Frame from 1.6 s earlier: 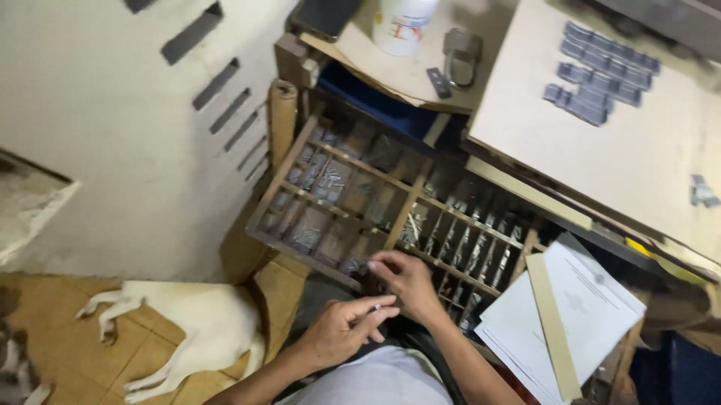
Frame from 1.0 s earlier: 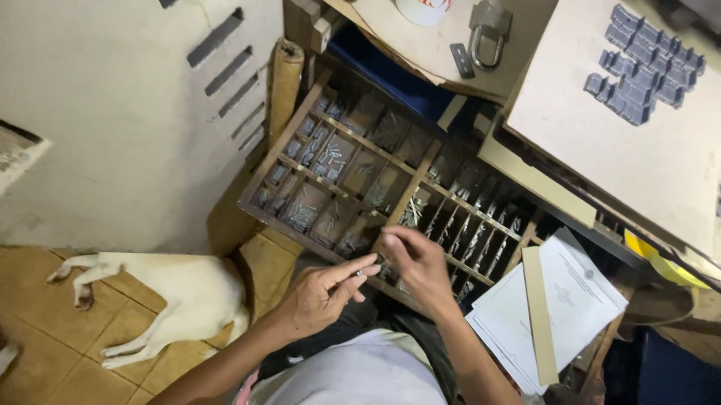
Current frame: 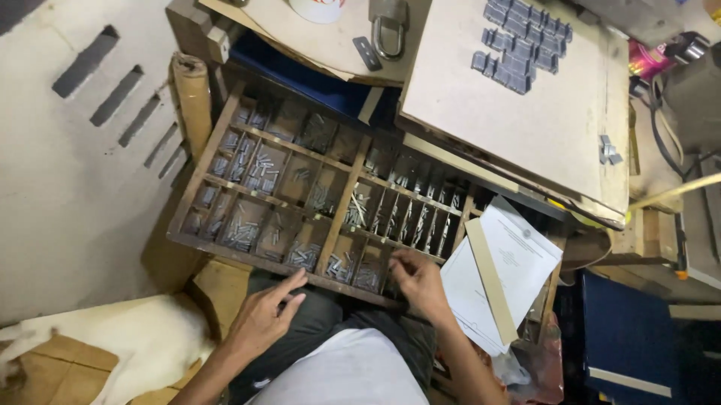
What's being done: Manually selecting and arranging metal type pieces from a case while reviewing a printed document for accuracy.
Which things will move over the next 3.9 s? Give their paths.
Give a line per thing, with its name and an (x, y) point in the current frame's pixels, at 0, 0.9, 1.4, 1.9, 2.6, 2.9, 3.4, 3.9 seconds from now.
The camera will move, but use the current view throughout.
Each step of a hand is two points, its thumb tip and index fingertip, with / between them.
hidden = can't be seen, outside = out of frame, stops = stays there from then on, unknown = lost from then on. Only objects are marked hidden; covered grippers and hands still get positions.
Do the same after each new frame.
long row of metal type: (501, 73) (501, 73) (501, 73) (501, 73) (501, 73) (506, 72) (504, 72) (477, 72)
right hand: (391, 264)/(385, 260) (307, 253)/(302, 249) (281, 229)/(277, 221) (463, 263)/(457, 247) (552, 108)/(555, 84) (567, 104)/(558, 67) (565, 90)/(561, 56) (546, 87)/(543, 45)

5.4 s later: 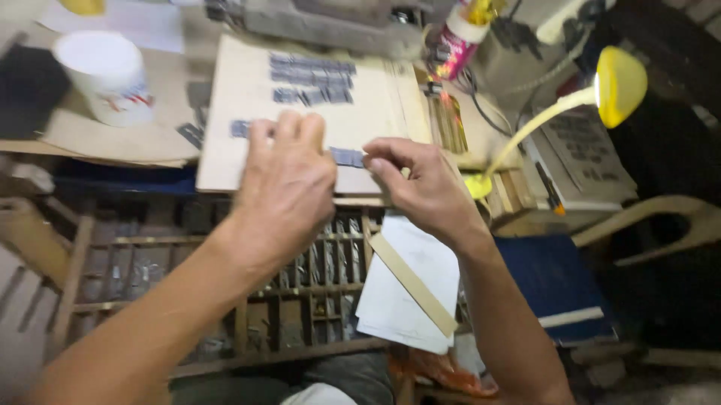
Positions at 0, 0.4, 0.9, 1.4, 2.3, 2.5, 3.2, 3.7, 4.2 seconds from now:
left hand: (318, 173)/(311, 177) (287, 195)/(314, 158) (381, 335)/(388, 319) (382, 335)/(390, 319) (391, 335)/(389, 320) stops
right hand: (369, 162)/(350, 151) (449, 190)/(436, 173) (421, 300)/(432, 287) (422, 302)/(432, 291) (470, 233)/(470, 223) (471, 235)/(469, 230) (435, 316)/(432, 314) stops

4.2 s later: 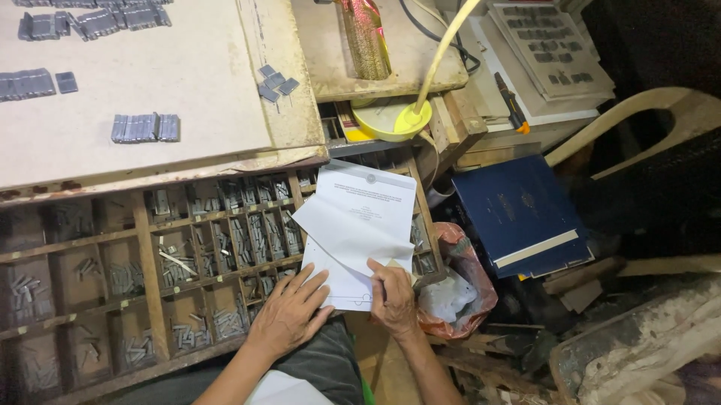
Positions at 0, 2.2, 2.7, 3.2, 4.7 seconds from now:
long row of metal type: (17, 85) (17, 85) (17, 85) (6, 87) outside
printed white paper sheet: (351, 236) (326, 248) stops
left hand: (331, 309)/(326, 292) (207, 314)/(206, 303) outside outside outside
right hand: (376, 279)/(373, 276) (114, 78)/(110, 54) (86, 65)/(47, 19) (37, 80)/outside (21, 104)/outside

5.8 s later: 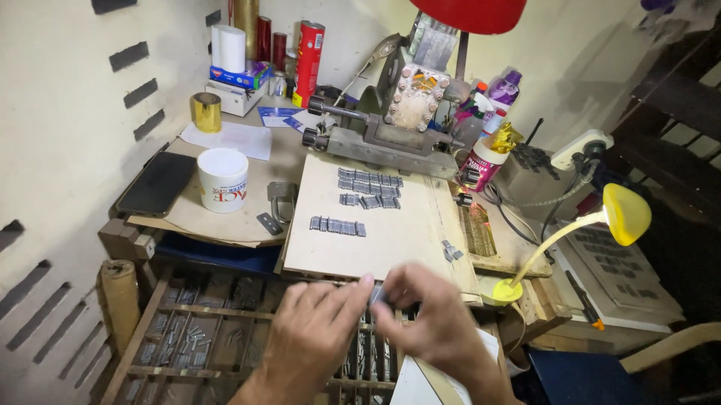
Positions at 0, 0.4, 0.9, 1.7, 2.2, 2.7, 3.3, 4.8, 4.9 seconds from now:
short block of metal type: (376, 296) outside outside outside outside outside outside outside outside
left hand: (360, 308)/(366, 281) outside outside outside outside outside outside outside outside
right hand: (378, 307)/(385, 303) outside/(333, 403) outside (352, 389)/(351, 391) (263, 395)/(265, 393) (214, 369)/(213, 370) outside outside outside

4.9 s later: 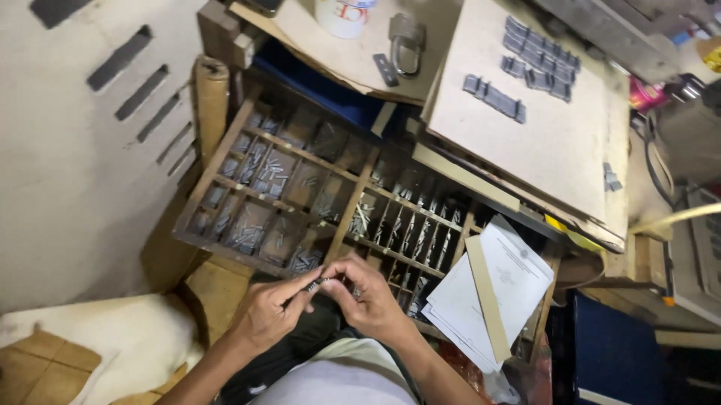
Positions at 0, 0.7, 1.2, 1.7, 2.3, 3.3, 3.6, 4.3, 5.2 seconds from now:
short block of metal type: (319, 281) (325, 285) (309, 277) (311, 282) (313, 285) (281, 285) (296, 286) hidden hidden
left hand: (309, 293)/(320, 265) (326, 290)/(336, 274) (310, 283)/(320, 264) (310, 285)/(318, 262) (316, 287)/(327, 263) (290, 286)/(297, 271) (304, 286)/(311, 274) (310, 277)/(319, 253) (368, 170)/(365, 147)
right hand: (324, 282)/(323, 281) (376, 238)/(385, 221) (318, 233)/(316, 232) (316, 289)/(311, 274) (358, 234)/(371, 219) (357, 259)/(354, 255) (438, 264)/(434, 260) (321, 161)/(327, 147) unknown

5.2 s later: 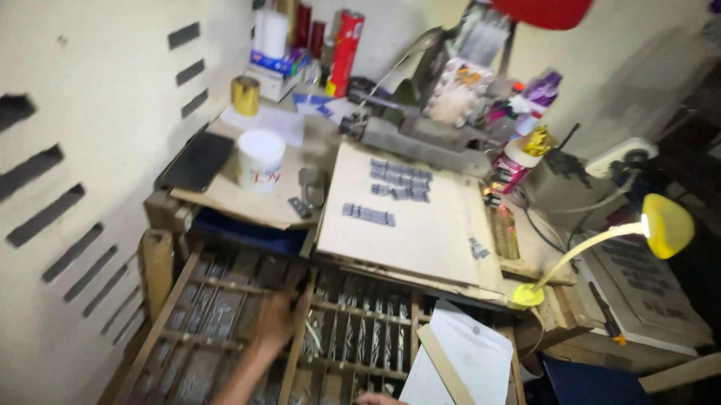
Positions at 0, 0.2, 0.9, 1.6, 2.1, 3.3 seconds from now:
uneven row of metal type: (400, 192) (400, 192) (405, 199) (409, 198) (401, 198) (411, 207)
left hand: (306, 296)/(302, 276) (292, 299)/(289, 276) (388, 203)/(374, 182) (395, 199)/(390, 181) (377, 191)/(388, 182) (387, 205)/(402, 172)

